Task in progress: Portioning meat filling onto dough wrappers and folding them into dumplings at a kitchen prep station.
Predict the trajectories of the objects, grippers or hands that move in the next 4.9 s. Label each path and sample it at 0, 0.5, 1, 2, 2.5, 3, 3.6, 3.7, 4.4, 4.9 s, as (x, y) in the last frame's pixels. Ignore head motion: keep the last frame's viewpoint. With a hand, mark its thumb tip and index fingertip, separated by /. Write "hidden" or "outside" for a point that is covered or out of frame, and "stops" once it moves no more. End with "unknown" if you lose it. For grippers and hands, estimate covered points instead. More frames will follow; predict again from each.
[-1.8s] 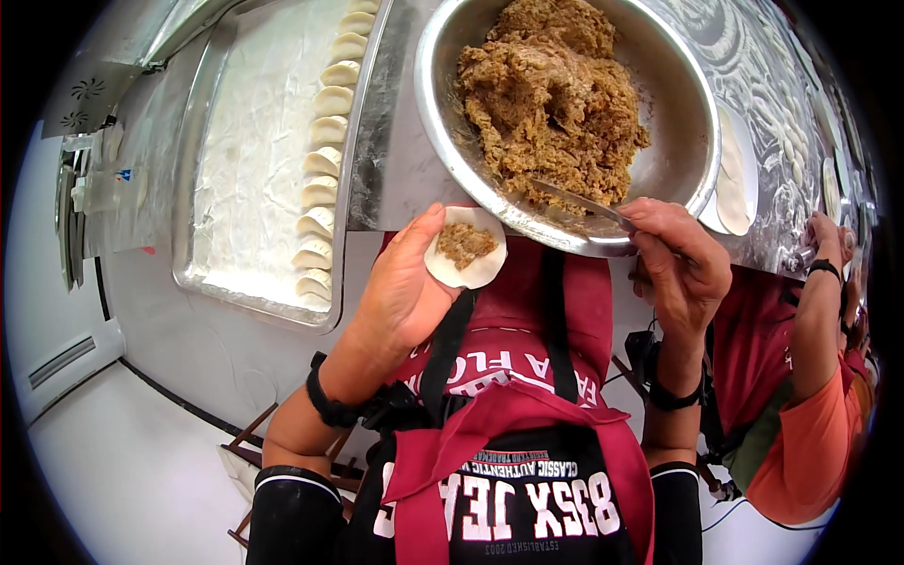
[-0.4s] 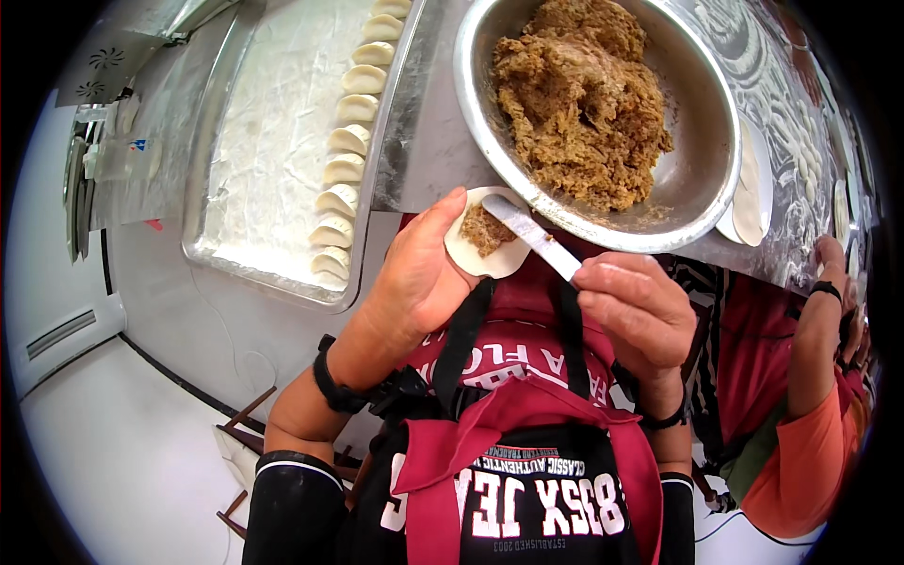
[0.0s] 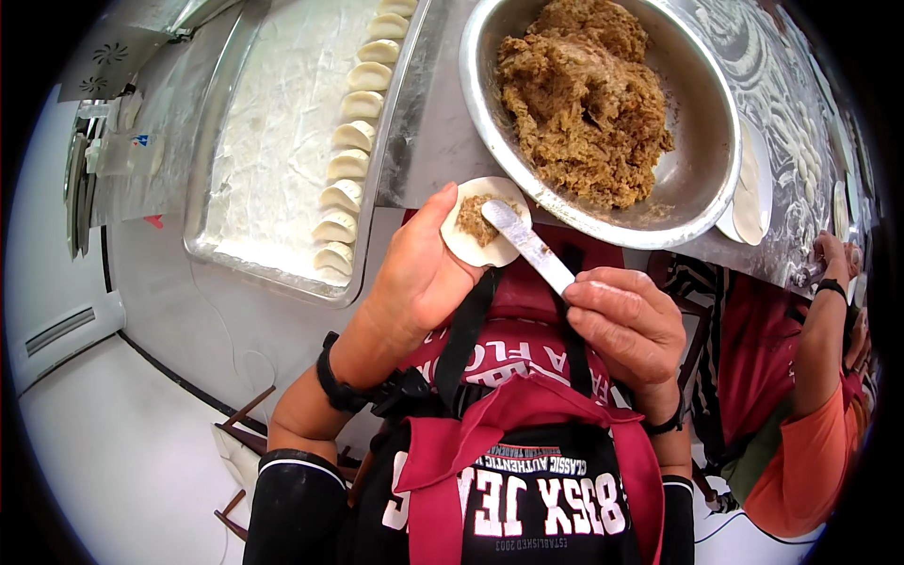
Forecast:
metal filling spatula: (542, 257) (573, 275) (581, 263) (674, 204) (649, 183) stops
round dough dumpling wrapper: (486, 222) (486, 225) (489, 234) (503, 247) (524, 252) (532, 253) (521, 225) (524, 223) (518, 231) (520, 230)
left hand: (450, 179)/(496, 176) (446, 178)/(500, 179) (453, 176)/(505, 181) (469, 181)/(528, 189) (498, 194)/(542, 188) (554, 294)/(561, 207) (537, 246)/(540, 182) (543, 243)/(544, 178) (543, 236)/(545, 180) (548, 242)/(541, 174)
right hand: (577, 315)/(578, 303) (636, 289)/(628, 273) (646, 267)/(638, 248) (692, 228)/(698, 212) (572, 288)/(565, 262) (565, 254)/(581, 233) (569, 234)/(590, 198) (565, 234)/(590, 196) (551, 230)/(574, 205) (547, 241)/(578, 191)

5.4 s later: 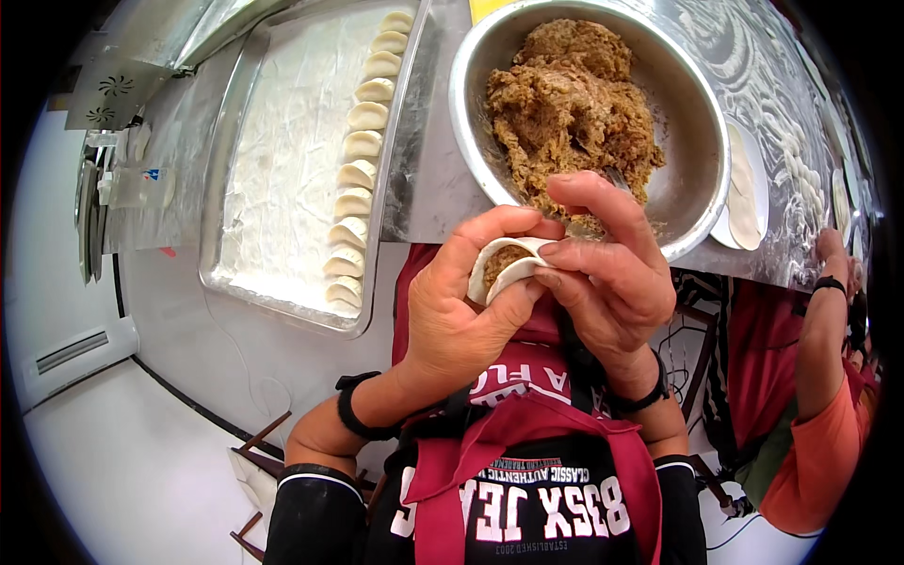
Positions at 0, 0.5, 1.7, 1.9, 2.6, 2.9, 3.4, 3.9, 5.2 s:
round dough dumpling wrapper: (508, 266) (512, 274) (517, 254) (515, 250) (518, 250) (516, 249) (528, 262) (518, 247) (518, 263)
left hand: (538, 274)/(528, 206) (551, 288)/(538, 220) (535, 264)/(535, 202) (527, 258)/(528, 201) (534, 260)/(532, 203) (529, 255)/(531, 205) (531, 266)/(537, 211) (533, 253)/(536, 202) (527, 264)/(538, 208)
right hand: (539, 266)/(560, 236) (538, 269)/(554, 238) (533, 263)/(545, 235) (529, 259)/(545, 231) (527, 263)/(541, 237) (532, 250)/(542, 231) (528, 266)/(539, 232) (532, 250)/(542, 230) (531, 253)/(539, 239)

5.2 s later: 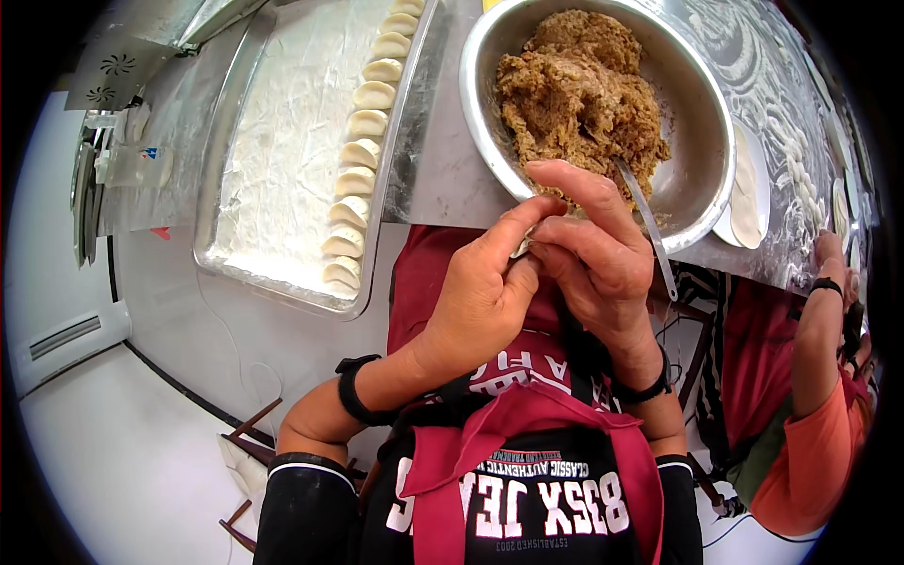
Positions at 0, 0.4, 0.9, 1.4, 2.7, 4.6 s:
round dough dumpling wrapper: (524, 246) (528, 244) (527, 236) (544, 258) (555, 283) (544, 249)
left hand: (532, 248)/(545, 192) (524, 251)/(535, 179) (536, 235)/(546, 192) (527, 260)/(542, 189) (485, 204)/(566, 233) (516, 207)/(565, 200)
right hand: (538, 236)/(547, 222) (538, 246)/(547, 224) (540, 233)/(550, 216) (537, 251)/(539, 223) (542, 272)/(537, 242) (539, 268)/(537, 239)

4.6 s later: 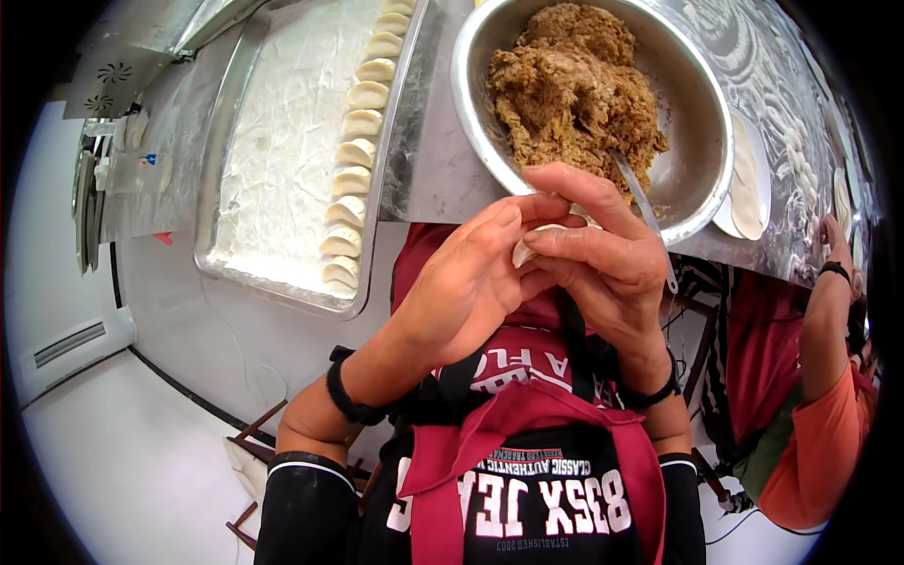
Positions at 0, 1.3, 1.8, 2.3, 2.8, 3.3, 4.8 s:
round dough dumpling wrapper: (540, 243) (548, 238) (538, 243) (535, 242) (539, 257) (555, 277) (581, 304)
left hand: (509, 201)/(560, 193) (511, 199)/(559, 178) (508, 193)/(559, 177) (504, 196)/(555, 176) (506, 193)/(573, 201) (522, 196)/(590, 225) (537, 202)/(603, 242)
right hand: (536, 262)/(532, 232) (543, 228)/(540, 194) (543, 233)/(540, 199) (551, 244)/(544, 198) (548, 255)/(545, 224) (545, 294)/(538, 257) (555, 283)/(553, 258)

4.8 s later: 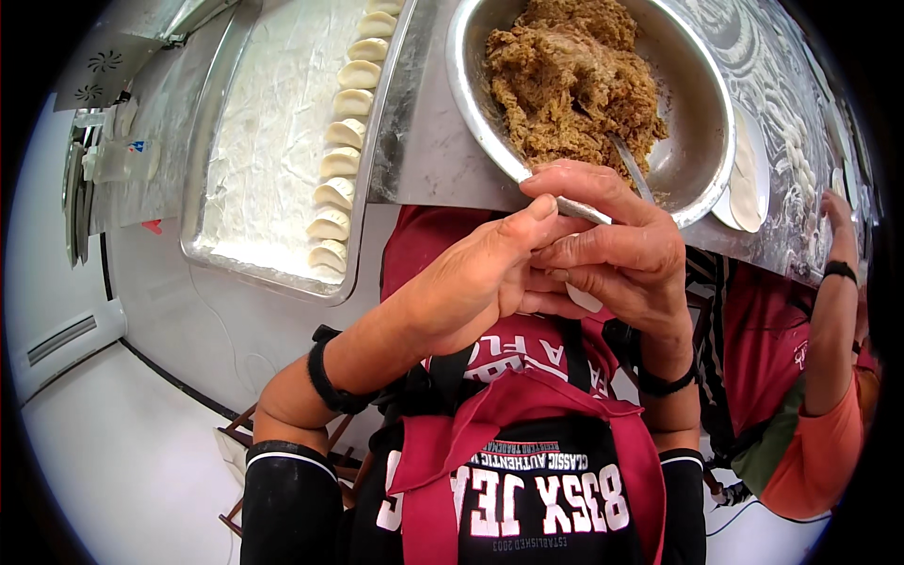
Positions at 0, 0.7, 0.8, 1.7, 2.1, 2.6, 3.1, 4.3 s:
round dough dumpling wrapper: (579, 290) (539, 234) (555, 228) (515, 193) (284, 38) outside outside outside
left hand: (534, 182)/(602, 227) (505, 154)/(586, 177) (501, 154)/(582, 175) (479, 162)/(514, 141) (271, 28)/(295, 10) outside outside (432, 186)/(456, 160)
right hand: (553, 268)/(551, 241) (548, 239)/(546, 203) (543, 235)/(545, 192) (545, 208)/(557, 144) (712, 266)/(730, 220) (754, 236)/(770, 205) (741, 223)/(749, 194) (747, 197)/(747, 197)

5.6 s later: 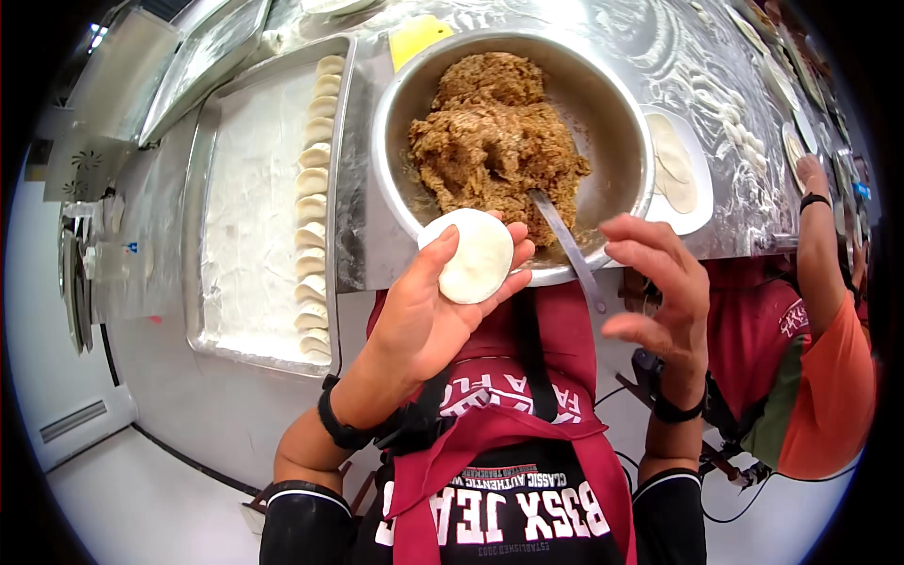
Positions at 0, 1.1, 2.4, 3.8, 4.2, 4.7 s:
metal filling spatula: (571, 249) (528, 214) (460, 307) (553, 243) (560, 249) (549, 269)
round dough dumpling wrapper: (468, 256) (433, 302) (416, 286) (433, 296) (441, 295) (445, 288)
left hand: (449, 217)/(496, 211) (418, 284)/(432, 270) (378, 265)/(416, 248) (409, 270)/(429, 259) (415, 268)/(439, 258) (412, 259)/(444, 248)
right hand: (594, 318)/(612, 247) (533, 215)/(523, 202) (494, 342)/(485, 330) (583, 249)/(580, 233) (562, 253)/(558, 239) (601, 273)/(591, 260)

